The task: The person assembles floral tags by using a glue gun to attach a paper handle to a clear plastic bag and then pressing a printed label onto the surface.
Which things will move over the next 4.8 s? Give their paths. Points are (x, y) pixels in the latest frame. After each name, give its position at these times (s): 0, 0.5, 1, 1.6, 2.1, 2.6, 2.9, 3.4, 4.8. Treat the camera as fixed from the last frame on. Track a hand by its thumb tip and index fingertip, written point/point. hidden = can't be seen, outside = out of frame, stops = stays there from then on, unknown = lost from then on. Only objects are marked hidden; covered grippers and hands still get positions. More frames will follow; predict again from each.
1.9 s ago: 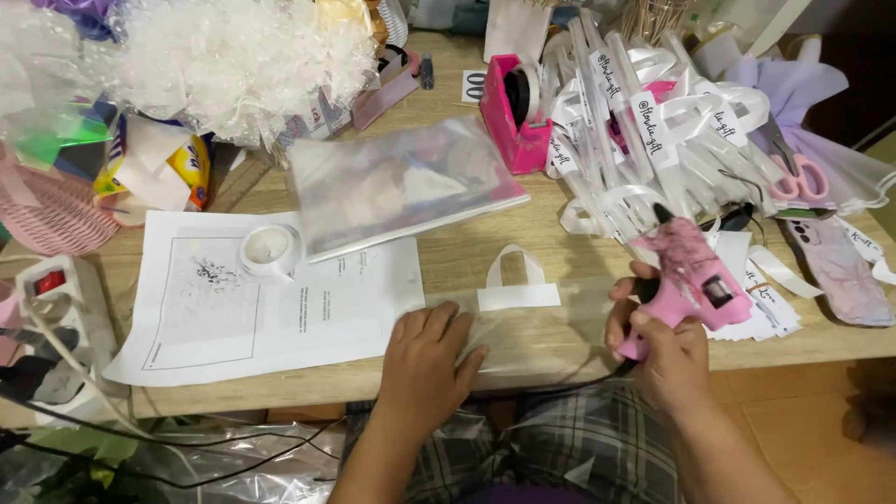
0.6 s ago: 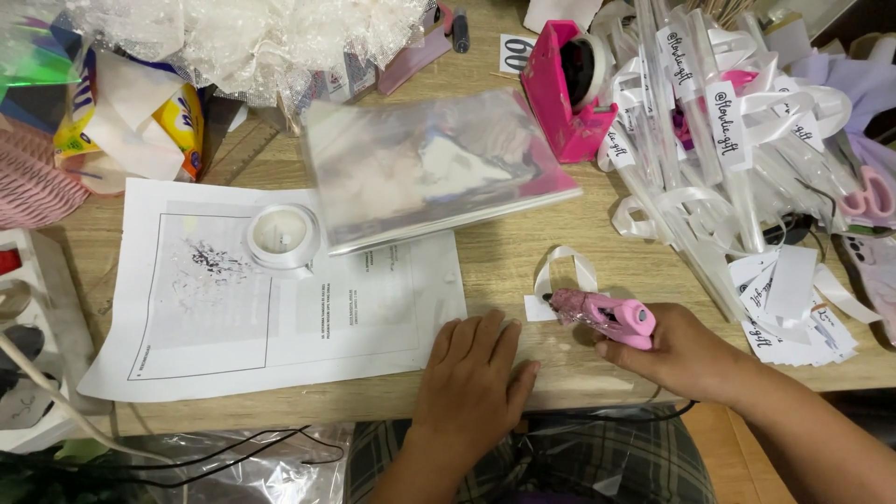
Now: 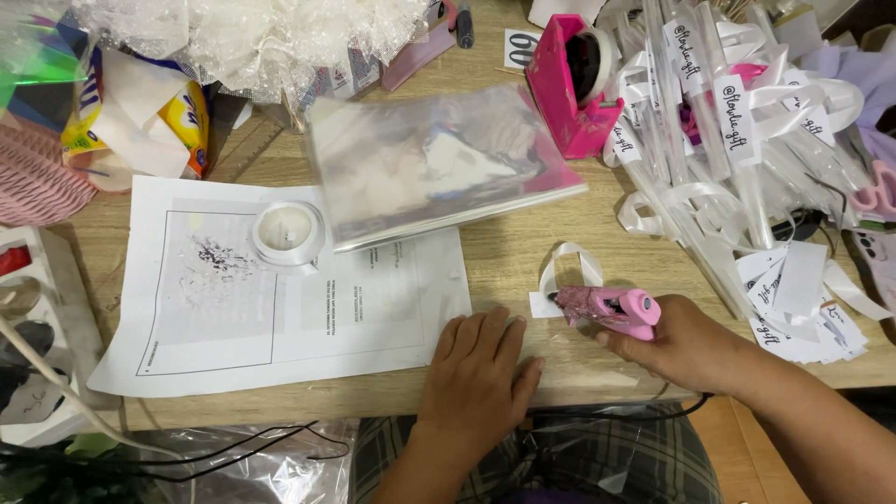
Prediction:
pink glue gun: (610, 308) (614, 316) (616, 308) (675, 304) (661, 314) (661, 313) (662, 316) stops
right hand: (605, 339)/(612, 338) (605, 352)/(599, 337) (600, 344)/(590, 305) (656, 344)/(646, 342) (647, 347)/(643, 332) (635, 343)/(627, 318) (637, 352)/(627, 319) (645, 346)/(636, 319) (643, 344)/(633, 327)

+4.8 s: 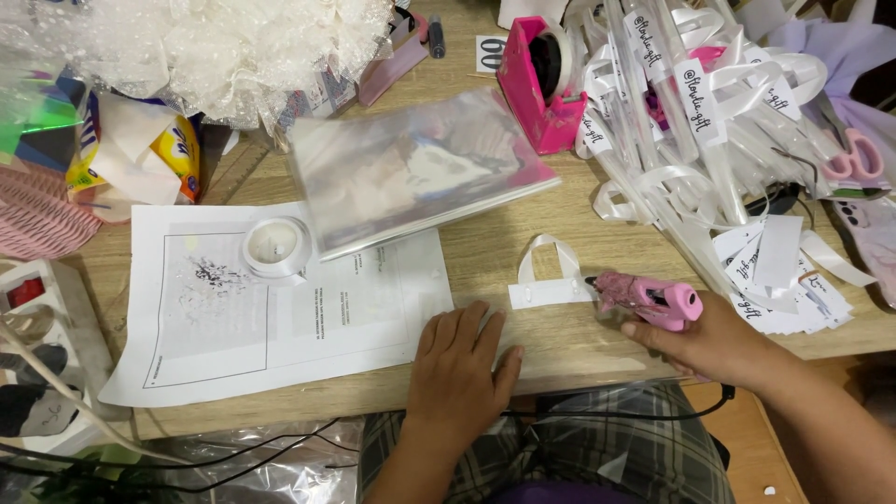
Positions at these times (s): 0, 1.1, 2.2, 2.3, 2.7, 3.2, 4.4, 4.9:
pink glue gun: (650, 300) (592, 310) (651, 270) (640, 266) (633, 282) (362, 275) (188, 355) (188, 355)
left hand: (518, 346)/(501, 316) (520, 347)/(501, 316) (519, 337)/(507, 310) (554, 349)/(538, 333) (625, 351)/(590, 344) (384, 378)/(364, 362) (456, 314)/(447, 280) (446, 314)/(436, 275)
right hand: (626, 332)/(617, 317) (570, 344)/(561, 314) (695, 287)/(618, 283) (682, 279)/(611, 275) (696, 314)/(598, 286) (704, 337)/(600, 267) (697, 311)/(603, 268) (735, 264)/(721, 247)

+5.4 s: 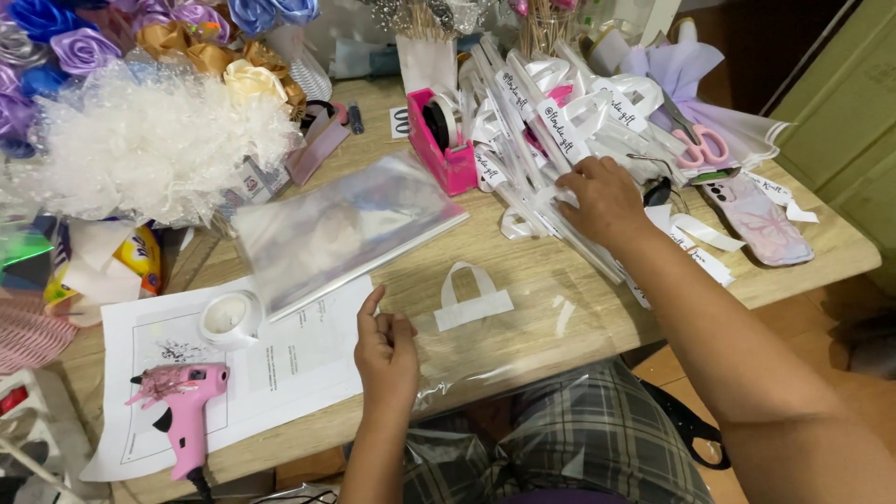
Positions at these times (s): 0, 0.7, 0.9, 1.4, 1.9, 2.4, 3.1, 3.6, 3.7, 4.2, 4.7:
white ribbon handle: (567, 200) (459, 309) (450, 317) (471, 313) (475, 316) (472, 312) (480, 301) (482, 300) (482, 302) (480, 302) (474, 301)
left hand: (396, 321)/(381, 292) (443, 335)/(446, 315) (442, 340)/(446, 314) (435, 328)/(435, 328) (443, 333)/(445, 327) (445, 334)/(447, 330) (451, 324)/(449, 307) (448, 321)/(454, 312) stops
right hand: (564, 206)/(561, 186) (472, 304)/(462, 302) (463, 313)/(453, 317) (484, 326)/(463, 297) (519, 313)/(504, 293) (509, 308)/(498, 299) (506, 299)/(506, 277) (507, 290)/(506, 274) (508, 292)/(507, 276) (507, 296)/(505, 284) (520, 311)/(504, 315)

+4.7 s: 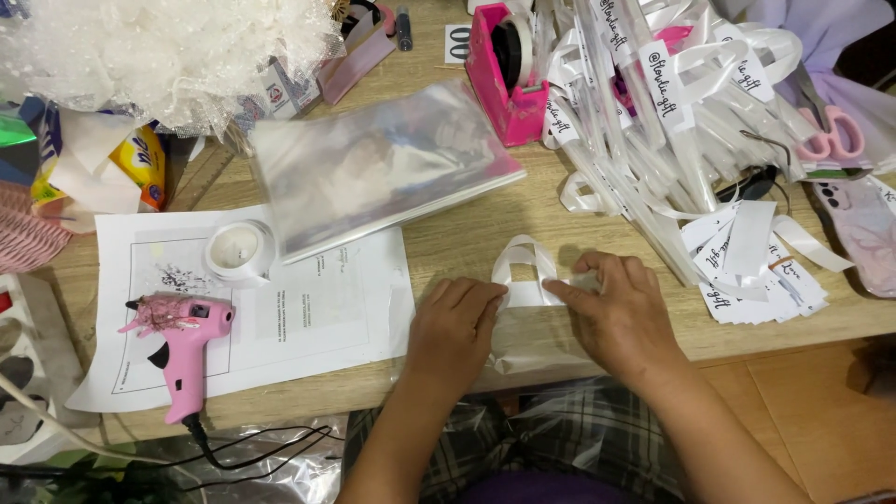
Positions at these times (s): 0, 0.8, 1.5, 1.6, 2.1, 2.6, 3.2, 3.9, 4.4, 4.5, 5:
white ribbon handle: (525, 277) (527, 278) (515, 273) (514, 272) (515, 272) (515, 271) (530, 269) (523, 263) (521, 266) (519, 268) (513, 264)
clear plastic bag with handle: (533, 347) (533, 347) (533, 347) (533, 347) (533, 347) (533, 347) (533, 347) (543, 334) (549, 336) (547, 338) (541, 335)
left hand: (495, 296)/(502, 291) (496, 295)/(504, 289) (487, 286)/(492, 271) (484, 287)/(490, 271) (480, 281)/(489, 267) (481, 295)/(502, 285) (481, 296)/(504, 290) (472, 294)/(492, 277) (481, 306)/(495, 276) (487, 296)/(483, 266) (544, 325)/(496, 273)
right hand: (571, 295)/(552, 296) (548, 300)/(535, 272) (512, 275)/(512, 235) (515, 274)/(512, 235) (516, 276)/(515, 240) (522, 274)/(519, 244) (541, 263)/(547, 242) (581, 281)/(569, 246) (571, 293)/(562, 253) (547, 303)/(555, 259) (545, 301)/(535, 267)

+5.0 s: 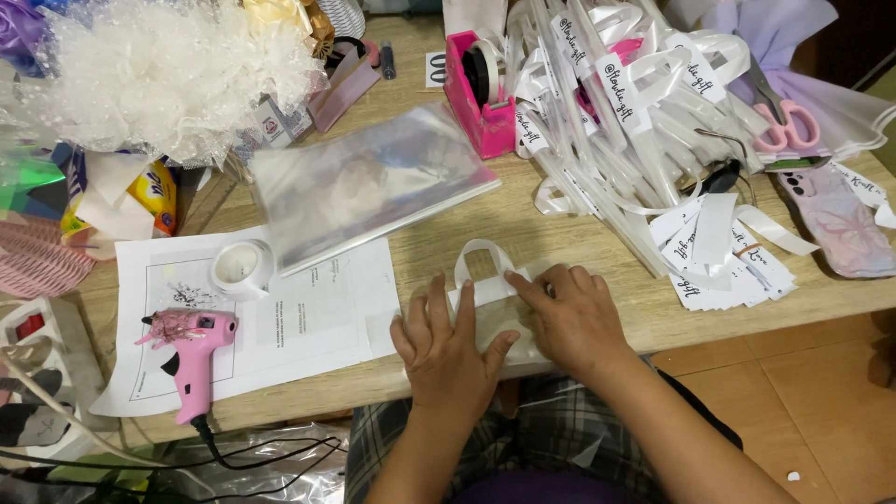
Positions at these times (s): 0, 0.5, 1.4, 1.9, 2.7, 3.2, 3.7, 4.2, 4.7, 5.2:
left hand: (516, 331)/(468, 284) (515, 331)/(466, 288) (507, 329)/(469, 300) (506, 331)/(471, 300) (508, 329)/(472, 305) (512, 332)/(469, 293) (510, 335)/(465, 290) (508, 349)/(468, 292) stops
right hand: (522, 308)/(508, 276) (530, 312)/(511, 281) (531, 308)/(516, 285) (538, 307)/(518, 284) (537, 308)/(522, 288) (542, 319)/(521, 280) (544, 315)/(519, 272) (528, 317)/(520, 275) (545, 324)/(520, 279) (548, 318)/(522, 278)

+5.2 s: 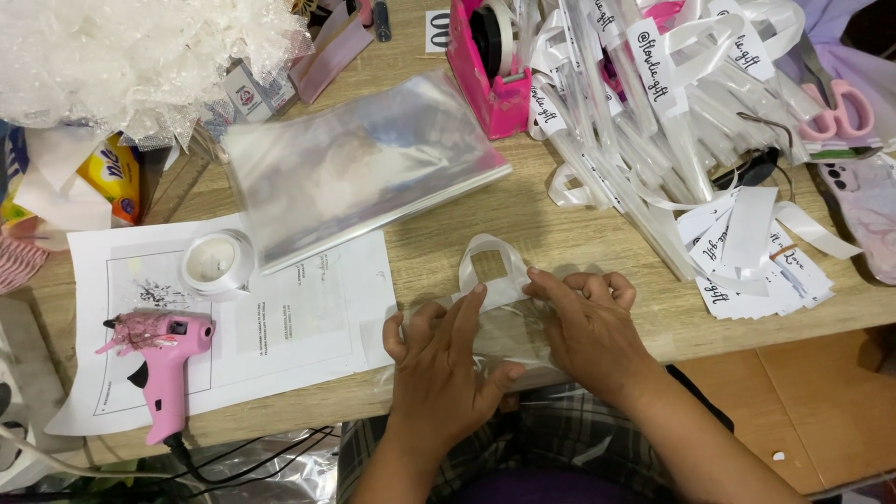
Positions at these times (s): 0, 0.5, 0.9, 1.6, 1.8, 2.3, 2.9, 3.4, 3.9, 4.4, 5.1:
printed white label: hidden hidden hidden hidden hidden hidden hidden hidden (733, 225) (732, 212) (677, 250)
left hand: (520, 368)/(477, 293) (518, 367)/(475, 294) (517, 363)/(471, 296) (517, 371)/(473, 300) (518, 369)/(475, 297) (519, 354)/(463, 294) (520, 352)/(469, 300) (516, 349)/(465, 296) (492, 339)/(457, 288) (486, 329)/(455, 283) (482, 330)/(454, 284)
right hand: (557, 320)/(531, 277) (560, 323)/(529, 279) (562, 323)/(531, 277) (560, 321)/(530, 278) (560, 324)/(527, 279) (553, 323)/(521, 277) (550, 315)/(520, 293) (553, 312)/(531, 278) (721, 229)/(772, 197) (739, 216)/(744, 215) (699, 252)/(703, 261)

